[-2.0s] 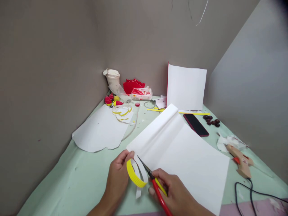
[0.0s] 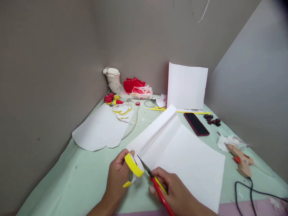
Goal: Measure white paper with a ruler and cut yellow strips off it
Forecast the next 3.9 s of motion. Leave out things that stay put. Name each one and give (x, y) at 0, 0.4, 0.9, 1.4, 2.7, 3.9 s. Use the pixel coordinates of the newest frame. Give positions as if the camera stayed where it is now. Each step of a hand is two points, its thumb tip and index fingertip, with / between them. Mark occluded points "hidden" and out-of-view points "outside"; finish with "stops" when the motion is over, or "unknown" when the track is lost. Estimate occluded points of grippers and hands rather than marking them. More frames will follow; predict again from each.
large white paper sheet with rolled edge: (180, 157) (180, 159) (180, 159) (180, 158) (182, 157) (188, 155)
curled yellow and white paper strip: (133, 167) (135, 166) (135, 167) (133, 167) (132, 169) (123, 166)
right hand: (148, 193)/(153, 187) (148, 192)/(152, 187) (149, 191)/(151, 187) (147, 189)/(149, 186) (149, 190)/(149, 185) (149, 188)/(148, 182)

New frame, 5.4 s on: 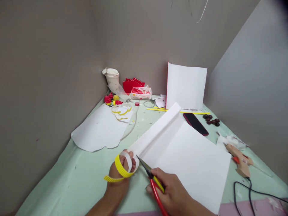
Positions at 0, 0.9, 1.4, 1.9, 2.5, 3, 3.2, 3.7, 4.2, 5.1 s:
red and yellow scissors: (153, 180) (153, 181) (153, 180) (152, 179) (153, 179) (153, 179) (153, 180) (154, 179) (166, 179) (158, 167)
large white paper sheet with rolled edge: (184, 156) (182, 157) (182, 157) (183, 157) (185, 156) (180, 157) (178, 158) (180, 156) (180, 162) (180, 166)
curled yellow and white paper strip: (122, 170) (123, 173) (124, 174) (124, 174) (124, 174) (126, 174) (126, 176) (127, 177) (135, 174) (129, 158)
right hand: (148, 190)/(148, 183) (148, 188)/(148, 182) (148, 189)/(149, 183) (148, 187)/(148, 183) (148, 188)/(149, 183) (148, 188)/(149, 183) (148, 189)/(148, 183) (148, 182)/(148, 186) (165, 184)/(154, 186) (155, 161)/(148, 168)

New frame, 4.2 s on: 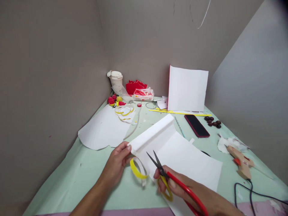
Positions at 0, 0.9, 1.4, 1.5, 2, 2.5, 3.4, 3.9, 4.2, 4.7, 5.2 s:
red and yellow scissors: (166, 176) (159, 165) (155, 170) (155, 170) (152, 171) (148, 165) (146, 164) stops
large white paper sheet with rolled edge: (180, 161) (180, 165) (178, 165) (178, 165) (178, 167) (179, 164) (177, 160) stops
curled yellow and white paper strip: (137, 171) (131, 156) (134, 158) (134, 158) (134, 157) (135, 159) (137, 165) stops
left hand: (134, 144)/(132, 150) (137, 139)/(134, 144) (136, 140)/(135, 144) (137, 140)/(135, 145) (137, 141)/(134, 146) (137, 140)/(135, 147) (137, 142)/(132, 151) stops
right hand: (166, 180)/(156, 183) (157, 159)/(149, 166) (151, 164)/(145, 173) (151, 163)/(144, 172) (148, 164)/(141, 174) (142, 161)/(145, 173) (139, 161)/(139, 171) (140, 159)/(140, 171) (140, 161)/(138, 170) (137, 162)/(138, 171) (140, 161)/(140, 172)

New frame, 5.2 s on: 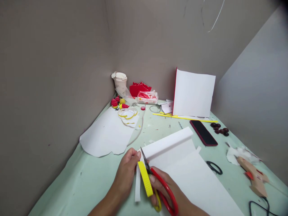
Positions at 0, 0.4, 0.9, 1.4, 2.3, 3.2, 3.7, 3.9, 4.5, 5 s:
red and yellow scissors: (153, 176) (154, 178) (153, 178) (153, 176) (152, 176) (152, 177) (152, 176) (152, 176) (157, 174) (158, 172)
large white paper sheet with rolled edge: (189, 174) (189, 175) (189, 175) (188, 176) (187, 175) (187, 175) (188, 176) (188, 176) (193, 184) (193, 184)
curled yellow and white paper strip: (144, 178) (144, 177) (144, 178) (144, 179) (143, 179) (143, 179) (142, 178) (142, 177) (140, 171) (135, 167)
left hand: (142, 150)/(138, 161) (142, 150)/(138, 161) (142, 151)/(138, 162) (143, 151)/(138, 162) (141, 151)/(138, 161) (142, 151)/(137, 161) (142, 150)/(138, 161) (143, 150)/(138, 160) (136, 144)/(135, 150) (136, 146)/(134, 146)
right hand: (149, 175)/(148, 186) (150, 174)/(150, 190) (149, 175)/(150, 188) (148, 175)/(147, 187) (146, 174)/(146, 185) (145, 174)/(145, 184) (145, 173)/(146, 186) (146, 173)/(148, 187) (156, 169)/(148, 171) (157, 166)/(149, 165)

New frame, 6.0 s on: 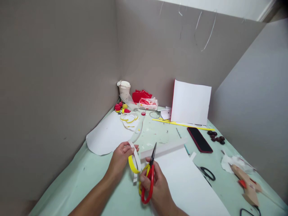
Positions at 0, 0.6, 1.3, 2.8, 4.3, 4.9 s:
red and yellow scissors: (150, 170) (156, 158) (161, 149) (162, 131) (162, 124) (162, 124)
large white paper sheet with rolled edge: (183, 180) (183, 180) (175, 175) (164, 149) (160, 135) (160, 135)
curled yellow and white paper strip: (133, 164) (128, 158) (129, 161) (130, 161) (148, 149) (148, 147)
left hand: (136, 147)/(133, 145) (129, 142)/(129, 146) (132, 143)/(132, 149) (133, 143)/(132, 149) (141, 154)/(142, 154) (135, 150)/(135, 148)

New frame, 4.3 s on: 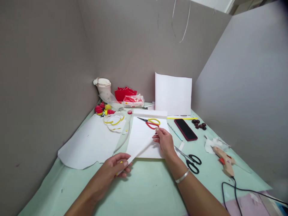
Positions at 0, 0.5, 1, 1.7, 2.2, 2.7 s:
curled yellow and white paper strip: (137, 152) (137, 149) (135, 144) (135, 144) (135, 140) (142, 156)
left hand: (130, 160)/(131, 159) (123, 157)/(123, 153) (117, 148)/(116, 147) (112, 152)/(114, 151) (111, 150)/(114, 150) (121, 164)/(123, 172)
right hand: (156, 128)/(155, 130) (160, 127)/(159, 129) (160, 128)/(161, 127) (163, 127)/(164, 127) (166, 125)/(167, 124) (159, 126)/(160, 125)

